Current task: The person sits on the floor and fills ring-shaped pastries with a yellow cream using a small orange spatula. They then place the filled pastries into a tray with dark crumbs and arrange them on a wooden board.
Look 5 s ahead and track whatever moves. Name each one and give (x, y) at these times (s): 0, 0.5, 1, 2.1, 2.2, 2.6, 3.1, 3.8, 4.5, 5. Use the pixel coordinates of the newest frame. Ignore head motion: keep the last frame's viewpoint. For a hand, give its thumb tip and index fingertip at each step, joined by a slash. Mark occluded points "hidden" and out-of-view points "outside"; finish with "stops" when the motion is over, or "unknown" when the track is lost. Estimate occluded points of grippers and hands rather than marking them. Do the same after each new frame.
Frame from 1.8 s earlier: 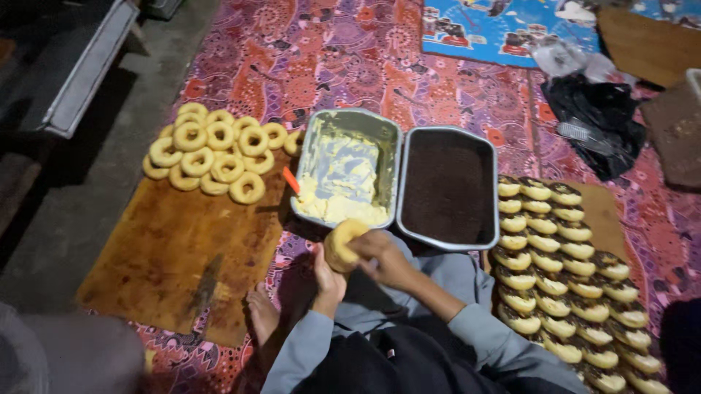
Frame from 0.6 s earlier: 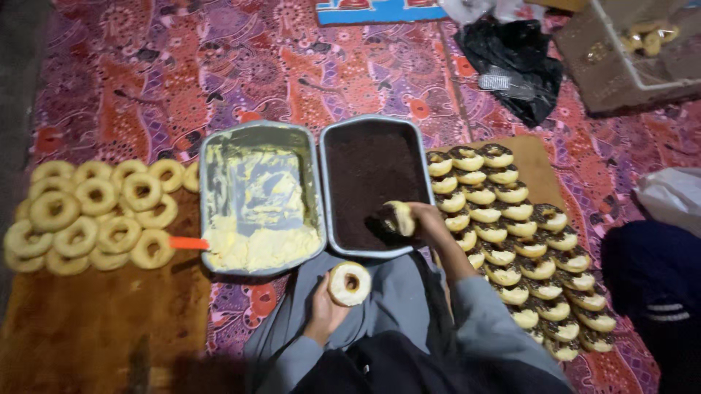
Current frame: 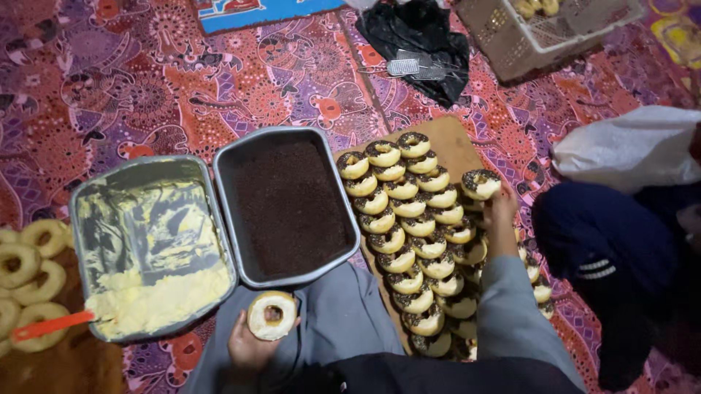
ring doughnut: (480, 184) (468, 183) (455, 186) stops
ring doughnut: (272, 315) (288, 320) (310, 216) (470, 170) (467, 163) (453, 167) (444, 168) stops
ring doughnut: (39, 326) (39, 326) (39, 326) (39, 326) (39, 326) (39, 326) (39, 326) outside (209, 329) (174, 308)
ring doughnut: outside outside outside outside outside outside outside outside (192, 354) (176, 350)
left hand: (243, 308)/(273, 295) (266, 314)/(288, 304) (252, 310)/(269, 301) (249, 307)/(268, 291) (248, 309)/(267, 293) (249, 314)/(266, 297) (31, 368)/(41, 361) outside (190, 356)/(171, 343) (148, 351)/(167, 330)
right hand: (491, 181)/(498, 171) (466, 184)/(465, 181) (309, 219)/(305, 204) (483, 166)/(488, 154) (481, 157)/(488, 149) (464, 168)/(472, 167) (378, 242)/(380, 226) (360, 254)/(360, 239) (217, 328)/(213, 331) (183, 323)/(180, 303)

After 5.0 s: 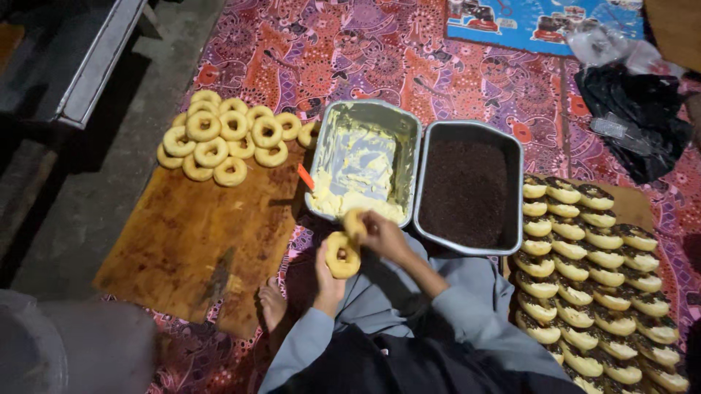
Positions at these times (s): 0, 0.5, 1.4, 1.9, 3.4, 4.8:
ring doughnut: (356, 223) (351, 216) (373, 239) (412, 253) (423, 255) (408, 278)
ring doughnut: (341, 255) (338, 247) (344, 245) (394, 249) (377, 255) (402, 247)
left hand: (322, 244)/(336, 238) (313, 239)/(331, 229) (319, 240)/(339, 229) (385, 264)/(388, 241) (357, 252)/(375, 237) (368, 254)/(389, 246)
right hand: (359, 237)/(361, 222) (351, 235)/(350, 225) (374, 256)/(369, 239) (416, 250)/(415, 237) (414, 267)/(411, 249) (409, 297)/(400, 272)

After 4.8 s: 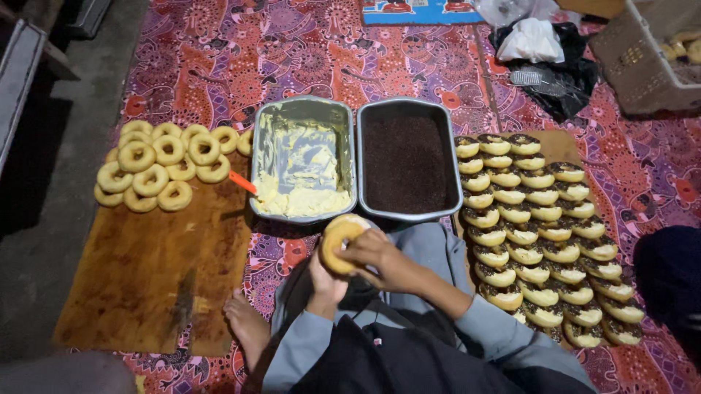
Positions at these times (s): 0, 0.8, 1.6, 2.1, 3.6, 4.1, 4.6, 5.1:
ring doughnut: (343, 247) (361, 223) (476, 193) (567, 153) (561, 156) (561, 156) (561, 156) hidden
ring doughnut: (350, 227) (333, 234) (363, 254) (360, 261) (406, 197) (433, 183) (540, 182) (569, 136)
left hand: (320, 240)/(340, 228) (309, 230)/(327, 217) (343, 238)/(362, 236) (339, 243)/(359, 243) (366, 222)/(381, 223) (366, 221)/(379, 221) (364, 219)/(380, 220) (360, 225)/(380, 227)
right hand: (357, 268)/(343, 246) (374, 244)/(358, 220) (499, 193)/(490, 187) (577, 154)/(580, 151) (409, 203)/(407, 198) (452, 173)/(434, 167) (563, 185)/(556, 175) (581, 127)/(592, 127)

